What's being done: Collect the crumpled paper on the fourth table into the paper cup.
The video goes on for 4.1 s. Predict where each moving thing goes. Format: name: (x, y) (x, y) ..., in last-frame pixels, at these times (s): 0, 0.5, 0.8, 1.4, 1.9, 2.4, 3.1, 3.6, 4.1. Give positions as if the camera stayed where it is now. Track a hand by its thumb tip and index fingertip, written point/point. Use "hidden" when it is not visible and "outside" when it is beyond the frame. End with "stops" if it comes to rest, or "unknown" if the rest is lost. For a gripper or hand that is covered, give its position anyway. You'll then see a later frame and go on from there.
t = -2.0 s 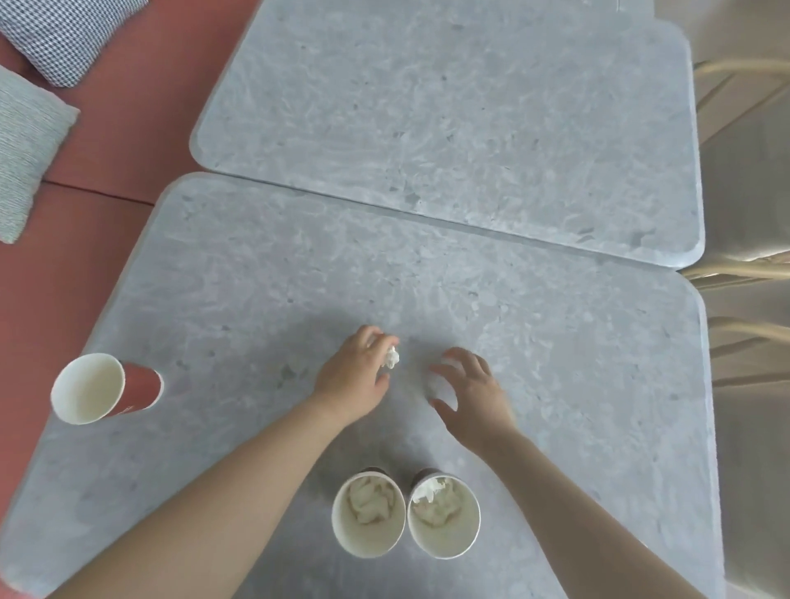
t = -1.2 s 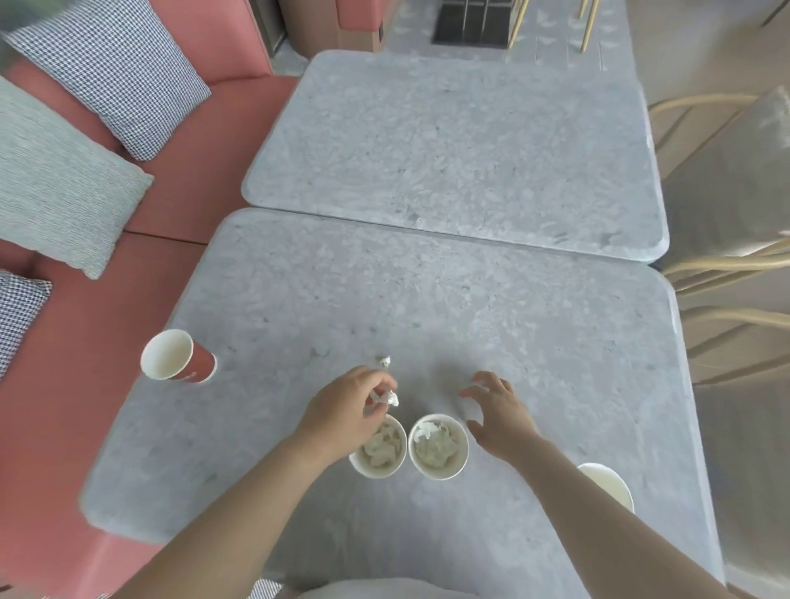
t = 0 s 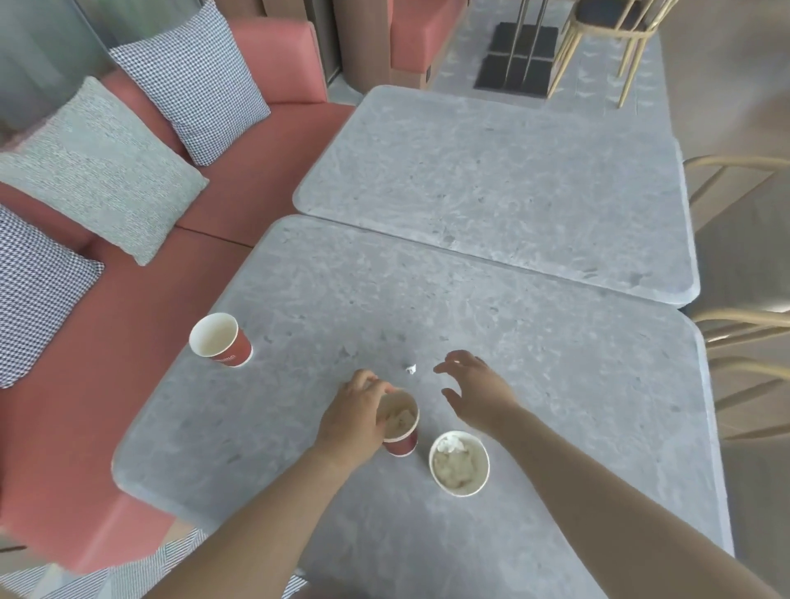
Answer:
red paper cup with crumpled paper: (397, 421) (379, 384) (387, 391) (400, 428) (399, 433) (523, 462) (496, 481) (381, 444) (223, 347)
stack of red paper cups with crumpled paper: (459, 463) (459, 463) (459, 463) (459, 463) (454, 461) (584, 493) (571, 515) (435, 452) (318, 375)
empty red paper cup: (617, 530) (617, 530) (617, 530) (617, 530) (617, 530) (617, 530) (499, 511) (390, 474) (241, 376)
tiny crumpled white paper: (411, 368) (418, 374) (446, 370) hidden hidden hidden hidden hidden hidden
left hand: (378, 413)/(392, 389) (355, 377)/(371, 360) (366, 383)/(381, 370) (380, 426)/(396, 410) (406, 474)/(398, 452) (519, 477)/(522, 476) (494, 510)/(504, 508) (376, 470)/(386, 465) (213, 377)/(220, 375)
right hand: (445, 384)/(434, 363) (417, 371)/(412, 371) (441, 367)/(433, 368) (477, 463)/(456, 448) (465, 500)/(461, 469) (606, 534)/(601, 527) (586, 555)/(574, 534) (447, 473)/(435, 460) (315, 392)/(311, 380)

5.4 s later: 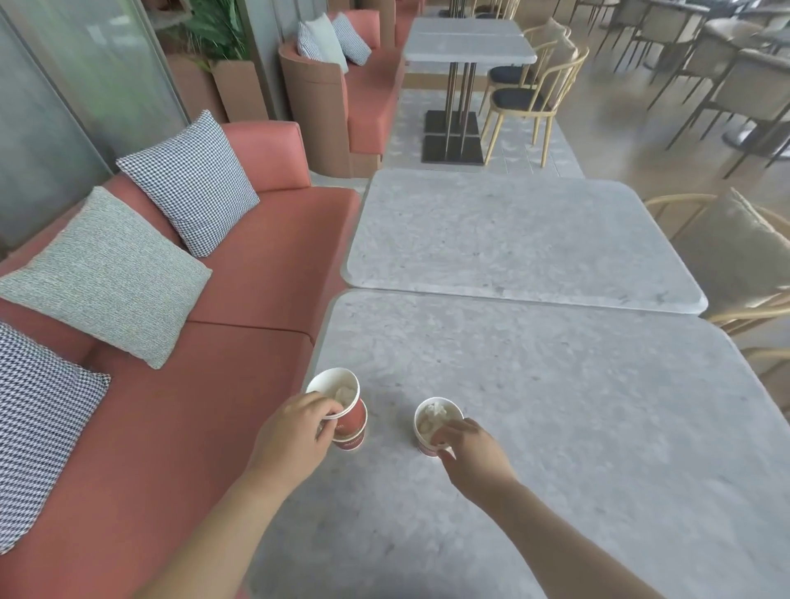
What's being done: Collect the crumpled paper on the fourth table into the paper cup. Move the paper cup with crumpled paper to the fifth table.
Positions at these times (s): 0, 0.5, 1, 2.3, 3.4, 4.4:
red paper cup with crumpled paper: (336, 393) (356, 411) (436, 359) hidden hidden hidden
stack of red paper cups with crumpled paper: (437, 425) (434, 426) (489, 397) hidden hidden hidden
empty red paper cup: (349, 435) (362, 435) (434, 395) hidden hidden hidden
left hand: (330, 420)/(338, 417) (361, 435)/(361, 436) (436, 381)/(447, 368) unknown
right hand: (442, 446)/(428, 440) (434, 447)/(427, 440) (492, 393)/(483, 380) unknown

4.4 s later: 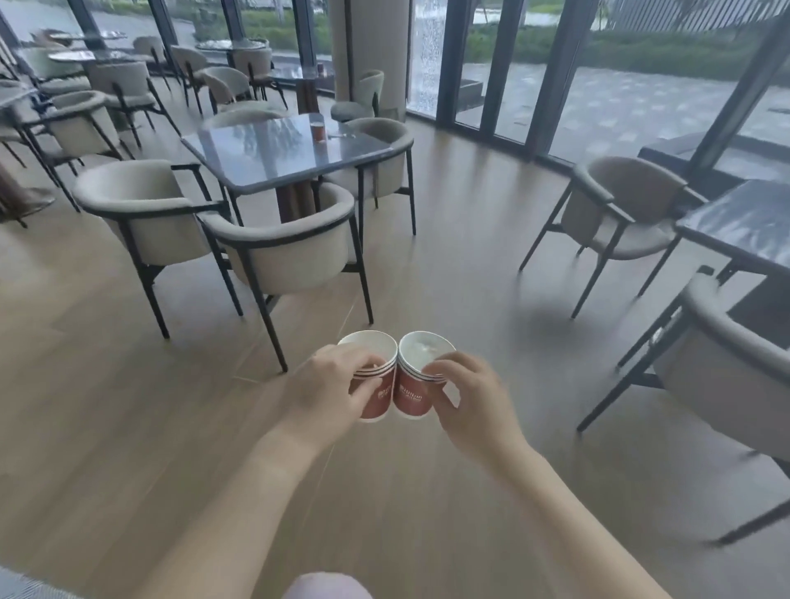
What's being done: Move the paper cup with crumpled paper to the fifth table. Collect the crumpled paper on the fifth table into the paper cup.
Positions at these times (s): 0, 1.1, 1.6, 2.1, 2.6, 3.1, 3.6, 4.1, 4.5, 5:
red paper cup with crumpled paper: (369, 352) (427, 183) (402, 145) (372, 123) (348, 118) (343, 125) (344, 127) (339, 129) stops
stack of red paper cups with crumpled paper: (422, 372) (446, 193) (419, 152) (387, 128) (359, 124) (352, 128) stops
empty red paper cup: (375, 395) (428, 191) (408, 151) (376, 128) (354, 122) (350, 126) hidden hidden hidden hidden
left hand: (374, 383)/(381, 369) (428, 185)/(430, 182) (405, 149)/(407, 145) (375, 125)/(377, 123) (350, 120)/(352, 118) (346, 127)/(347, 125) (343, 123)/(339, 121) (331, 125)/(333, 125) stops
right hand: (431, 386)/(424, 376) (449, 190)/(445, 184) (422, 148)/(418, 145) (388, 123)/(385, 122) (363, 119)/(360, 119) (358, 123)/(356, 124) (354, 117)/(352, 117) (354, 132)/(350, 133) (349, 130)/(345, 131) (344, 133)/(341, 135)

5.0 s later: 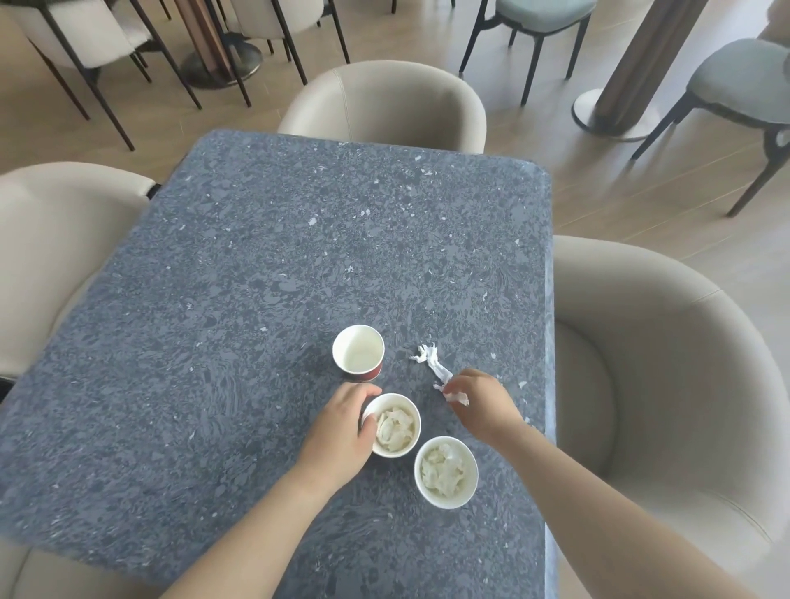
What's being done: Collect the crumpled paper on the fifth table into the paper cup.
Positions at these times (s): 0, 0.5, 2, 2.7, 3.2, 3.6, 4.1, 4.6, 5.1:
red paper cup with crumpled paper: (393, 425) (390, 427) (392, 426) (392, 426) (392, 426) (392, 426) (391, 429) (362, 403) (352, 325)
stack of red paper cups with crumpled paper: (446, 472) (446, 472) (446, 472) (446, 472) (446, 472) (446, 472) (446, 472) (440, 468) (444, 448)
empty red paper cup: hidden hidden hidden hidden hidden hidden (393, 465) (377, 447) (371, 363)
long twisted white paper: (433, 363) (433, 363) (444, 383) (452, 405) (400, 405) hidden hidden hidden hidden
left hand: (372, 410)/(380, 390) (370, 423)/(376, 399) (382, 371)/(373, 328) (374, 401)/(365, 361) (374, 412)/(371, 373) (387, 444)/(395, 426) (387, 454)/(401, 444) (358, 437)/(371, 421) (350, 363)/(360, 351)
right hand: (454, 397)/(443, 390) (392, 424)/(385, 401) (440, 374)/(434, 371) (452, 407)/(441, 402) (394, 414)/(384, 398) (435, 434)/(421, 420) (444, 479)/(433, 466) (426, 501)/(420, 474) (436, 478)/(427, 463)

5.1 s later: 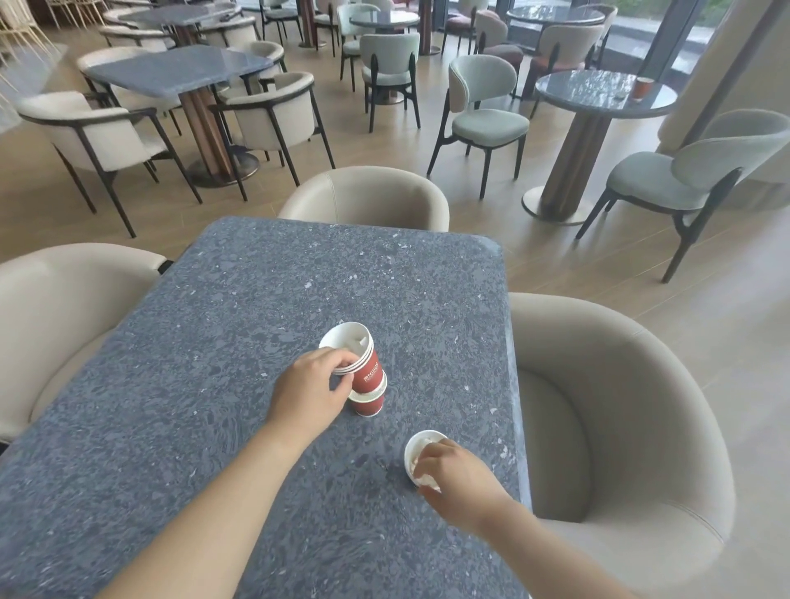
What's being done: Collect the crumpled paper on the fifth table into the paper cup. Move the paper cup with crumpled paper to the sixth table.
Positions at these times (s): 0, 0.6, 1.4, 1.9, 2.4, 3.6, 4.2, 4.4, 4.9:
red paper cup with crumpled paper: (348, 347) (365, 385) (395, 427) (469, 557) outside outside outside outside outside
stack of red paper cups with crumpled paper: (427, 459) (426, 431) (442, 468) outside outside outside outside outside outside
empty red paper cup: (367, 398) (367, 416) (402, 465) outside outside outside outside outside outside
left hand: (348, 375)/(355, 365) (361, 403)/(371, 398) (386, 453)/(407, 445) outside/(475, 590) outside outside outside outside outside
right hand: (421, 480)/(413, 471) (435, 451)/(422, 445) (452, 476)/(441, 461) outside outside outside outside outside outside

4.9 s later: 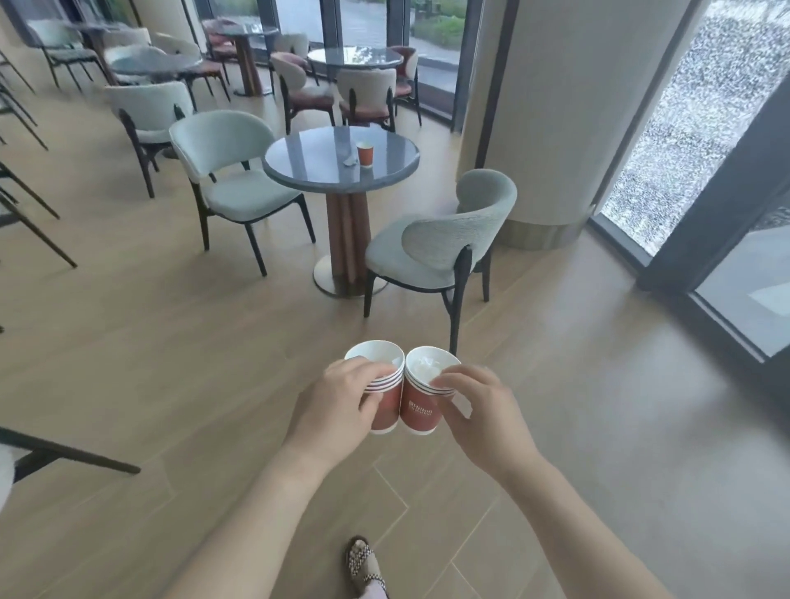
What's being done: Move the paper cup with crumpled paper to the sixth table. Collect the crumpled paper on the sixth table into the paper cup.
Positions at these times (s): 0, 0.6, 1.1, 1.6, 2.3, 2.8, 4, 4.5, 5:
red paper cup with crumpled paper: (377, 364) (358, 229) (329, 179) (290, 141) (286, 115) (305, 121) (308, 128) stops
stack of red paper cups with crumpled paper: (428, 389) (389, 243) (360, 189) (315, 145) (307, 120) (317, 129) (314, 137) (319, 150) (333, 138)
empty red paper cup: (384, 410) (362, 250) (337, 192) (296, 151) (289, 122) (303, 127) hidden hidden hidden
left hand: (372, 395)/(393, 370) (355, 245)/(367, 231) (331, 190)/(337, 179) (291, 149)/(296, 141) (286, 123)/(290, 116) (300, 126)/(305, 123) (310, 122)/(313, 121) (322, 138)/(331, 141) (327, 130)/(335, 128)
right hand: (443, 402)/(434, 387) (394, 249)/(390, 239) (366, 194)/(361, 186) (322, 149)/(317, 142) (310, 125)/(309, 121) (316, 131)/(317, 130) (319, 137)/(320, 136) (337, 140)/(337, 138) (343, 137)/(343, 136)

